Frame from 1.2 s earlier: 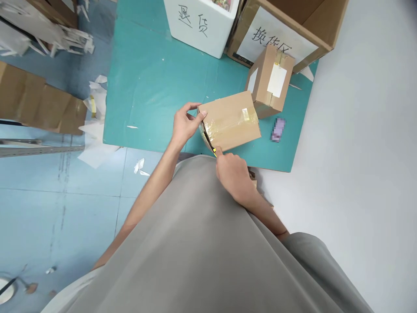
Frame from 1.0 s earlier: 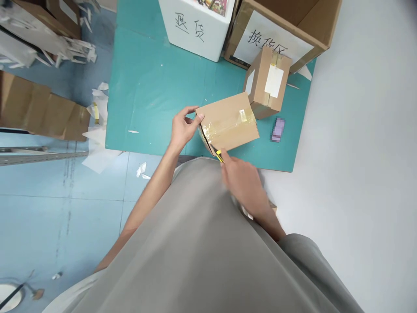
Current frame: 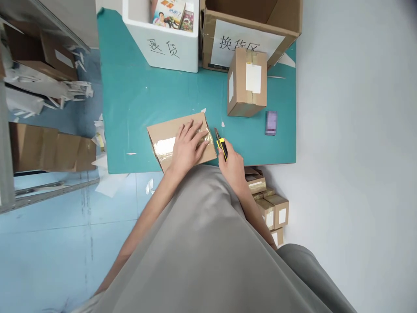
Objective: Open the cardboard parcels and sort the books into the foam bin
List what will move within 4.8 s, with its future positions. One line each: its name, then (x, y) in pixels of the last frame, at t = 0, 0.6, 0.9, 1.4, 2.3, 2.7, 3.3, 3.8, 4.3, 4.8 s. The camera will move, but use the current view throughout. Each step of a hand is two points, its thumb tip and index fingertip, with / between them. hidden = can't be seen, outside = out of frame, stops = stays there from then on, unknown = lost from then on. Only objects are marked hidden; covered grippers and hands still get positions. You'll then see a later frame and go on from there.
long taped cardboard parcel: (180, 142) (179, 141) (179, 140) (179, 140) (180, 139) (177, 140) (173, 148) (221, 142) (217, 141) (216, 140)
yellow and black utility knife: (222, 146) (215, 141) (217, 144) (216, 143) (214, 139) (224, 156) (214, 146) (254, 140) (205, 145) (203, 144)
left hand: (210, 142)/(211, 132) (209, 142)/(210, 134) (209, 142)/(210, 133) (209, 143)/(210, 133) (209, 143)/(209, 135) (198, 145)/(196, 127) (142, 164)/(138, 146) (197, 151)/(195, 140) stops
right hand: (222, 151)/(223, 140) (217, 150)/(219, 135) (219, 155)/(221, 141) (219, 152)/(221, 136) (219, 150)/(219, 141) (226, 161)/(226, 154) (211, 140)/(210, 143) (255, 145)/(257, 142) (210, 147)/(206, 141) (209, 146)/(205, 142)

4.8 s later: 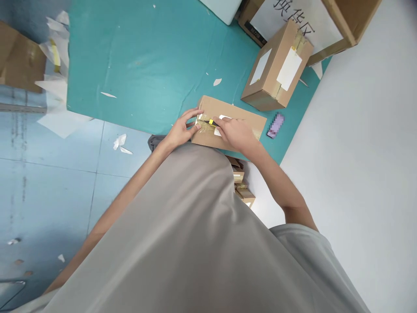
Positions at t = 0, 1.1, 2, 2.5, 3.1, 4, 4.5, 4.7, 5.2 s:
long taped cardboard parcel: (228, 124) (187, 117) (166, 101) (230, 122) (235, 120) (235, 119) (235, 121) (236, 122) (208, 117)
yellow and black utility knife: (212, 123) (202, 123) (227, 132) (271, 134) (259, 128) (210, 127) (236, 149) (268, 142) (235, 141)
left hand: (203, 127)/(204, 113) (175, 104)/(157, 80) (127, 82)/(108, 63) unknown
right hand: (219, 128)/(215, 121) (215, 131)/(206, 124) (221, 125)/(222, 134) (259, 130)/(260, 130) (254, 135)/(258, 122) (210, 136)/(214, 125) (239, 156)/(240, 145) (271, 142)/(272, 137) (236, 144)/(236, 138)

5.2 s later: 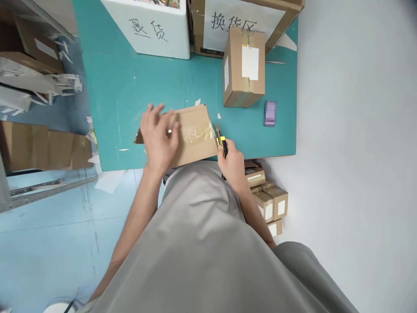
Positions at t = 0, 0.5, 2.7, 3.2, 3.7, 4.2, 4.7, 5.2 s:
long taped cardboard parcel: (182, 136) (176, 135) (213, 132) (184, 137) (184, 136) (184, 140) (189, 139) (195, 135)
yellow and black utility knife: (222, 144) (220, 138) hidden (233, 137) (233, 137) (233, 137) hidden hidden
white foam wrapping sheet: hidden hidden hidden (160, 138) (160, 138) (160, 138) (160, 138) (186, 137)
left hand: (182, 126)/(178, 114) (207, 139)/(208, 126) (175, 137)/(178, 134) (155, 146)/(145, 134) (167, 166)/(151, 139) (185, 160)/(197, 138) (161, 155)/(158, 139) (177, 144)/(183, 140)
right hand: (221, 147)/(222, 141) (220, 143)/(221, 132) (254, 128)/(250, 125) (217, 131)/(215, 126) (205, 103)/(210, 104) (186, 127)/(181, 124) (215, 138)/(218, 121) (212, 146)/(215, 127)

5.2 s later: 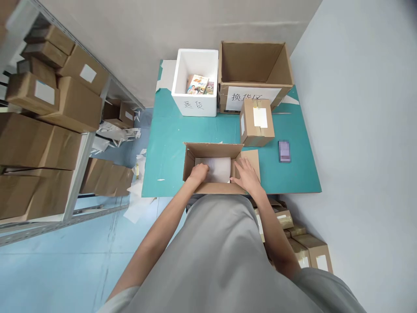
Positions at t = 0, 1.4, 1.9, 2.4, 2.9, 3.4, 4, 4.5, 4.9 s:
long taped cardboard parcel: (218, 169) (211, 175) stops
white foam wrapping sheet: (215, 170) (15, 185) (30, 184) (22, 169) (117, 164) (117, 164) (117, 164) hidden hidden
white book with blue cityscape cover: hidden hidden (193, 188) (193, 188) (207, 183) (203, 183) (205, 153) (189, 106) (214, 98)
left hand: (203, 176)/(208, 173) (107, 172)/(123, 168) (77, 182)/(71, 181) (108, 156)/(111, 151) (198, 183)/(206, 181) (191, 183)/(196, 178) (192, 158)/(191, 162) (180, 127)/(183, 130) (191, 134)/(170, 107)
right hand: (232, 178)/(234, 163) (152, 171)/(142, 168) (97, 186)/(93, 177) (200, 179)/(202, 173) (216, 188)/(213, 181) (218, 186)/(217, 185) (223, 140)/(222, 119) (205, 115)/(201, 103) (239, 111)/(228, 106)

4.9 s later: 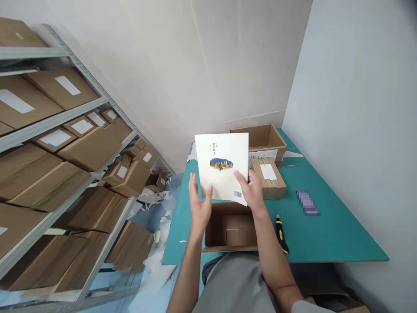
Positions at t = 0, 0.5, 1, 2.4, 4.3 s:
white book with blue cityscape cover: (222, 167) (210, 163) (222, 165) (208, 165) (189, 196)
left hand: (212, 186)/(201, 173) (204, 188)/(207, 187) (209, 187)/(201, 176) (202, 192)/(201, 184) unknown
right hand: (236, 171)/(232, 169) (226, 174)/(229, 160) (236, 168)/(232, 164) (221, 179)/(225, 162) (204, 216)/(196, 212)

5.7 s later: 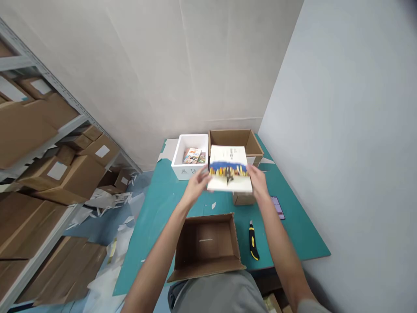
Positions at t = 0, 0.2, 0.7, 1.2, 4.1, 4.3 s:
long taped cardboard parcel: (207, 246) (207, 246) (207, 242) (187, 223) hidden (161, 214)
white book with blue cityscape cover: (229, 169) (229, 138) hidden hidden hidden hidden
left hand: (214, 177)/(208, 164) (206, 148)/(201, 143) (175, 244)/(179, 247) (154, 257)/(161, 249) unknown
right hand: (246, 165)/(244, 165) (245, 142)/(244, 145) (239, 240)/(237, 241) (225, 230)/(223, 227) unknown

